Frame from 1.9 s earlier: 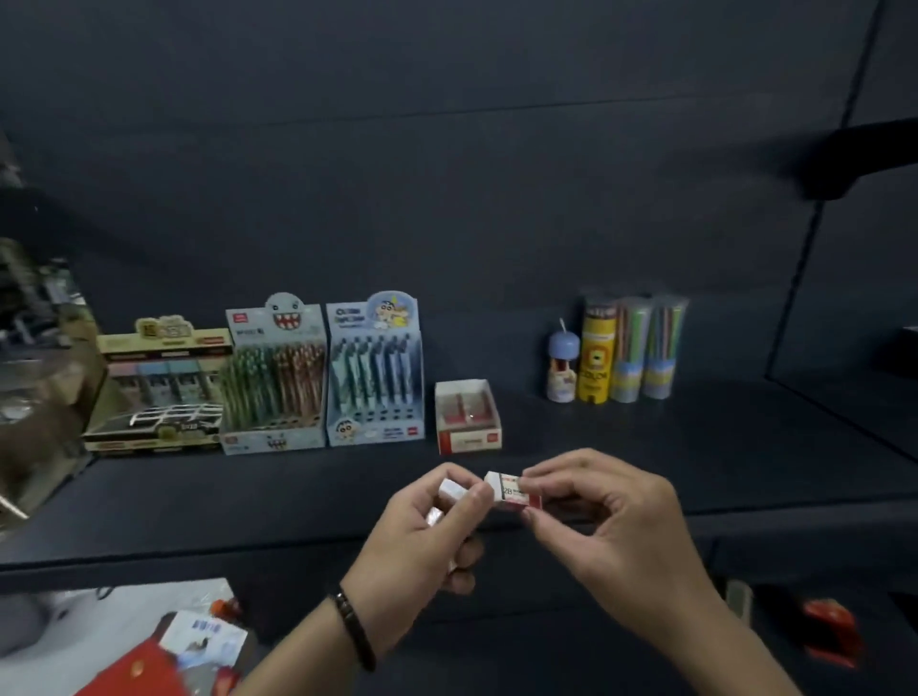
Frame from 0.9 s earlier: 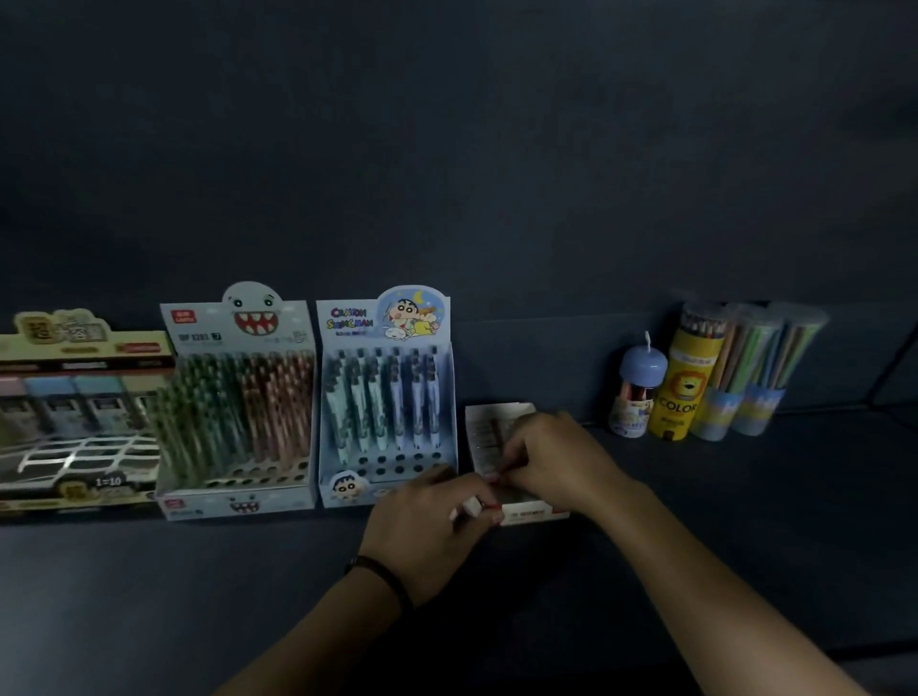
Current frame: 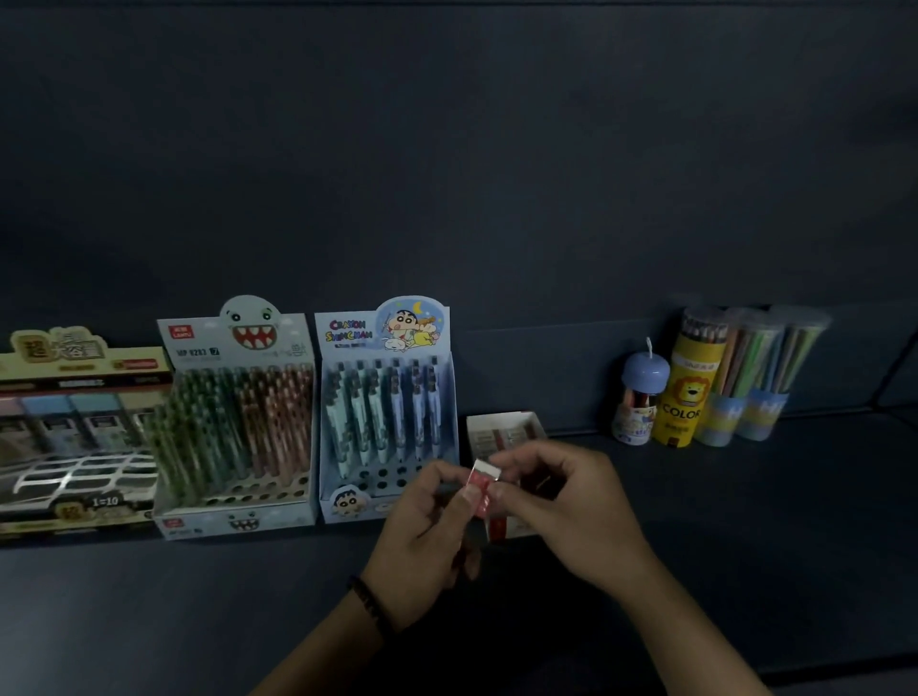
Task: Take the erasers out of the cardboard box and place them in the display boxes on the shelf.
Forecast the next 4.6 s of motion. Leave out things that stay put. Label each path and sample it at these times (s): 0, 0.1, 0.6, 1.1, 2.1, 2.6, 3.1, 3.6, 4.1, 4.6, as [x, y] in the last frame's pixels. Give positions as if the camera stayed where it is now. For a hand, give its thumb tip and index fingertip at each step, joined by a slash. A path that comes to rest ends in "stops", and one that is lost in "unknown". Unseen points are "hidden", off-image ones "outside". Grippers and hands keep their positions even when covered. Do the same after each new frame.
red and white eraser: [482, 487] [490, 483] [488, 482] [528, 468] hidden hidden hidden hidden hidden hidden
red and white eraser: hidden hidden hidden [457, 488] [468, 473] [505, 445] hidden hidden hidden hidden
red and white eraser: [446, 512] [443, 511] [427, 506] [444, 497] [421, 493] [428, 503] [452, 509] [436, 487] [463, 469] [519, 450]
left hand: [470, 483]/[478, 492] [470, 482]/[484, 494] [472, 479]/[482, 493] [460, 492]/[471, 457] [460, 481]/[474, 468] [459, 476]/[457, 492] [491, 511]/[479, 497] [447, 491]/[453, 495] [449, 472]/[459, 448] [488, 508]/[489, 481]
right hand: [493, 490]/[492, 465] [497, 486]/[499, 458] [488, 513]/[503, 493] [535, 474]/[532, 468] [491, 485]/[494, 463] [515, 472]/[514, 447] [507, 493]/[505, 489] [508, 476]/[496, 477] [492, 478]/[484, 464] [533, 465]/[529, 451]

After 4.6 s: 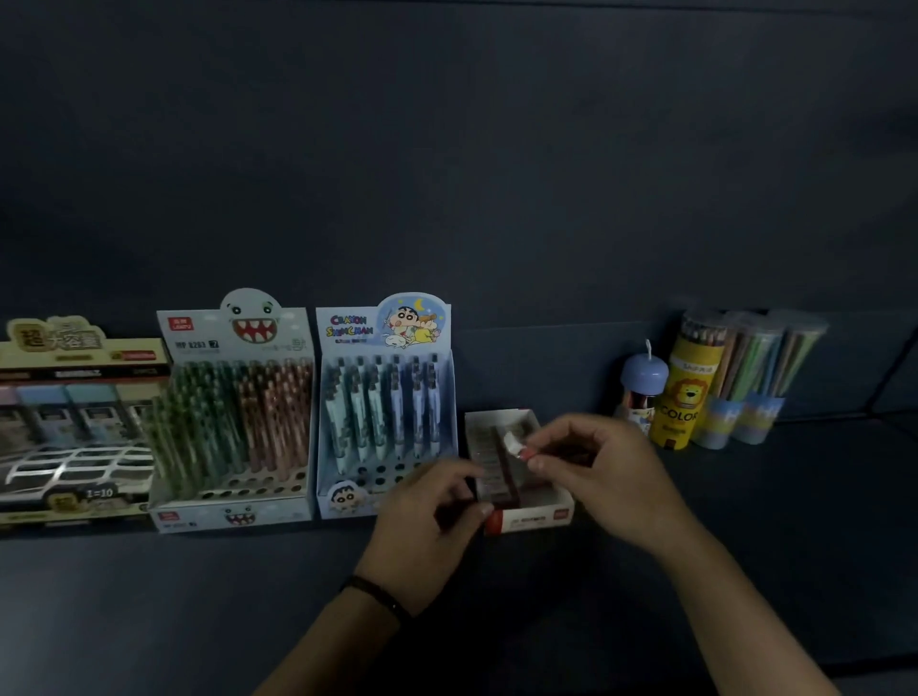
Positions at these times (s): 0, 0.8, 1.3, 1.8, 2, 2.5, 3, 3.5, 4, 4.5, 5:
red and white eraser: [519, 448] [535, 488] hidden hidden hidden hidden hidden hidden hidden hidden hidden
left hand: [487, 505]/[489, 478] [498, 521]/[501, 511] [497, 521]/[501, 509] [497, 523]/[501, 510] [497, 522]/[504, 510] [567, 578]/[575, 569] unknown
right hand: [533, 463]/[529, 449] [542, 485]/[532, 478] [548, 484]/[529, 486] [540, 494]/[531, 487] [544, 488]/[535, 487] [738, 620]/[733, 607] unknown

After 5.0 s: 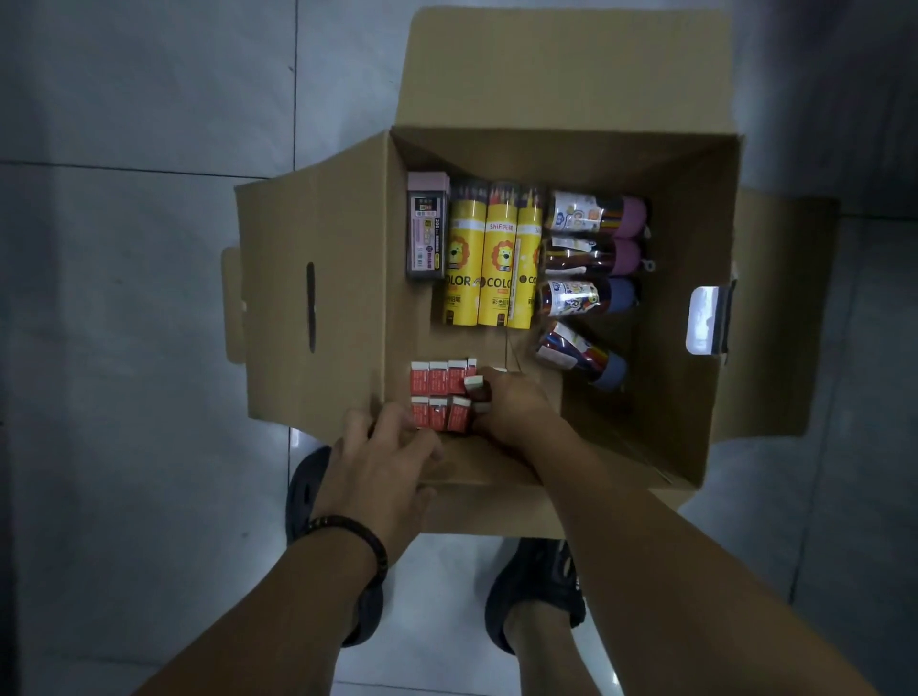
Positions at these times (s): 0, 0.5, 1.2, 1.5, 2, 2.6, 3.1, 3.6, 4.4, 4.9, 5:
red and white eraser: [475, 383] [475, 392] [481, 410] hidden hidden hidden hidden hidden hidden hidden hidden
red and white eraser: [458, 415] [458, 415] [450, 423] [357, 501] hidden hidden hidden hidden hidden hidden hidden
left hand: [435, 487]/[439, 451] [432, 486]/[439, 451] [429, 424]/[430, 425] unknown
right hand: [471, 417]/[472, 371] [475, 413]/[478, 381] [463, 427]/[472, 413] unknown

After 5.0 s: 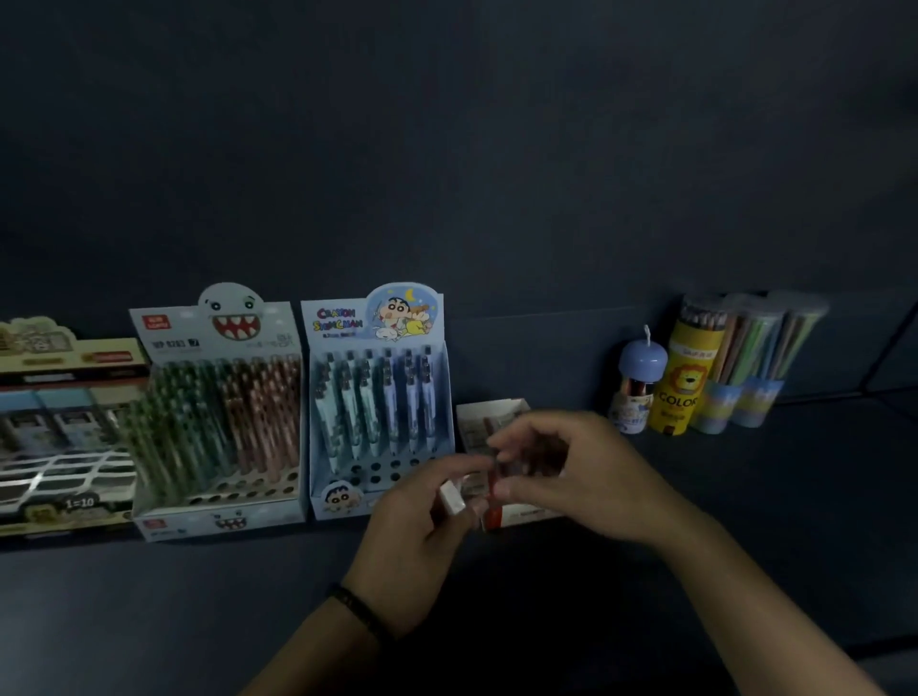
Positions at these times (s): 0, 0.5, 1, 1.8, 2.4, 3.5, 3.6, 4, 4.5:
red and white eraser: [478, 485] [515, 455] [542, 483] hidden hidden hidden hidden hidden hidden
red and white eraser: [452, 497] [482, 459] [444, 457] [479, 455] [482, 445] [500, 469] [499, 461] hidden hidden
left hand: [475, 499]/[492, 461] [502, 468]/[514, 431] [482, 450]/[468, 445] [476, 454]/[478, 445] [477, 451]/[479, 442] [503, 485]/[495, 486] [516, 501]/[503, 498] [519, 508]/[503, 507] [518, 511]/[496, 513]
right hand: [504, 485]/[496, 448] [539, 467]/[529, 444] [552, 475]/[547, 468] [560, 479]/[543, 496] [505, 441]/[496, 439] [506, 461]/[504, 453] [498, 477]/[492, 462] [507, 460]/[481, 454] [493, 423]/[476, 425]

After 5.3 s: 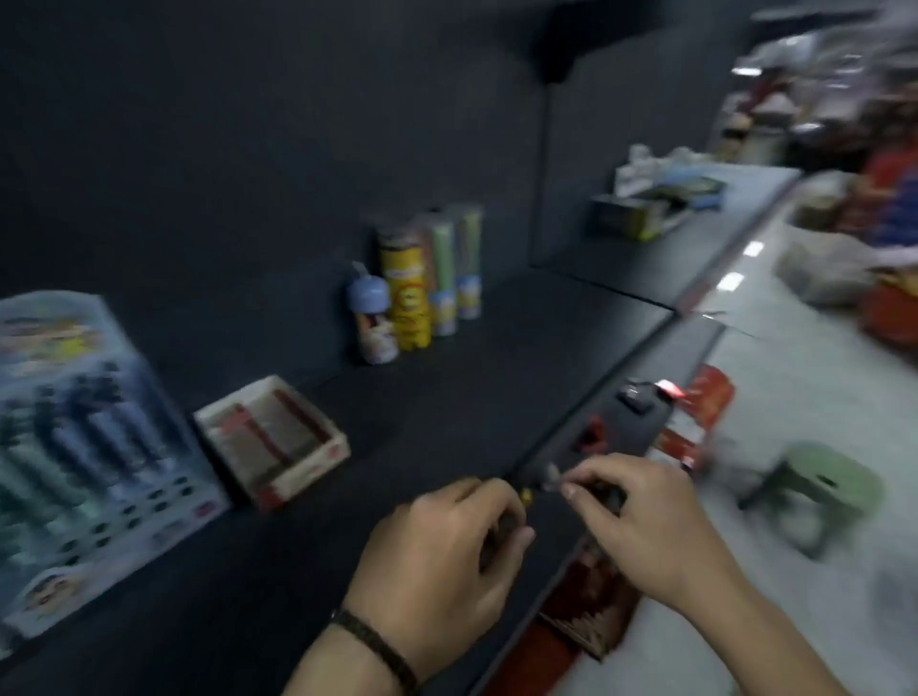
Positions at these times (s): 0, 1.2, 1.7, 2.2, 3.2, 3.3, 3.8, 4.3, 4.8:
red and white eraser: hidden hidden outside outside outside outside outside outside [505, 586]
red and white eraser: hidden hidden hidden hidden outside outside outside outside [498, 579]
red and white eraser: hidden hidden hidden hidden outside outside outside outside [456, 661]
left hand: [534, 537]/[516, 526] outside outside outside outside outside outside outside [483, 589]/[493, 603]
right hand: [564, 500]/[557, 498] outside outside outside outside outside outside outside [532, 600]/[524, 581]

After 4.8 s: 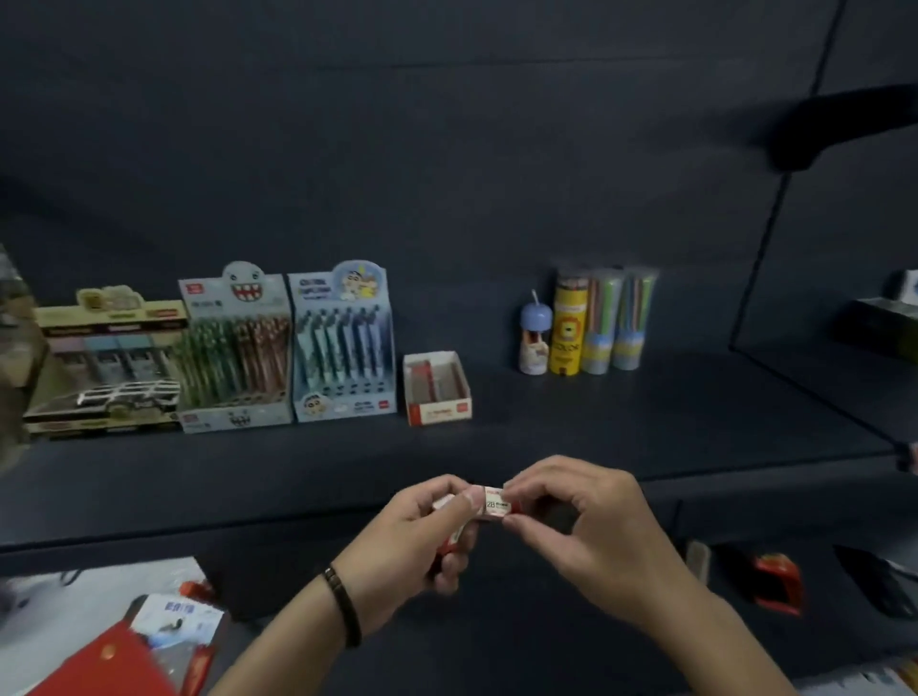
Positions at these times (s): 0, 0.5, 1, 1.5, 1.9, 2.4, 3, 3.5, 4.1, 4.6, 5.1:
red and white eraser: [496, 504] [451, 349] [448, 360] hidden hidden hidden hidden hidden hidden hidden hidden
red and white eraser: [499, 505] [402, 375] [419, 376] [408, 371] [401, 358] [427, 341] hidden hidden hidden hidden hidden
red and white eraser: [446, 522] [389, 376] [404, 374] [390, 368] [367, 376] [375, 378] [401, 366] [407, 360] [450, 358] [449, 373] hidden
left hand: [482, 496]/[487, 515] [404, 381]/[408, 385] [419, 379]/[415, 374] [405, 365]/[410, 374] [399, 361]/[402, 368] [398, 364]/[383, 370] [392, 362]/[394, 362] [394, 364]/[388, 360] [430, 404]/[431, 398] [429, 406]/[435, 402] [452, 405]/[454, 402]
right hand: [508, 524]/[506, 503] [457, 348]/[453, 347] [449, 357]/[445, 359] [438, 348]/[431, 351] [396, 381]/[398, 353] [432, 346]/[429, 344] [428, 375]/[423, 372] [430, 361]/[417, 340] [449, 354]/[447, 354] [448, 368]/[445, 375] [484, 390]/[480, 385]

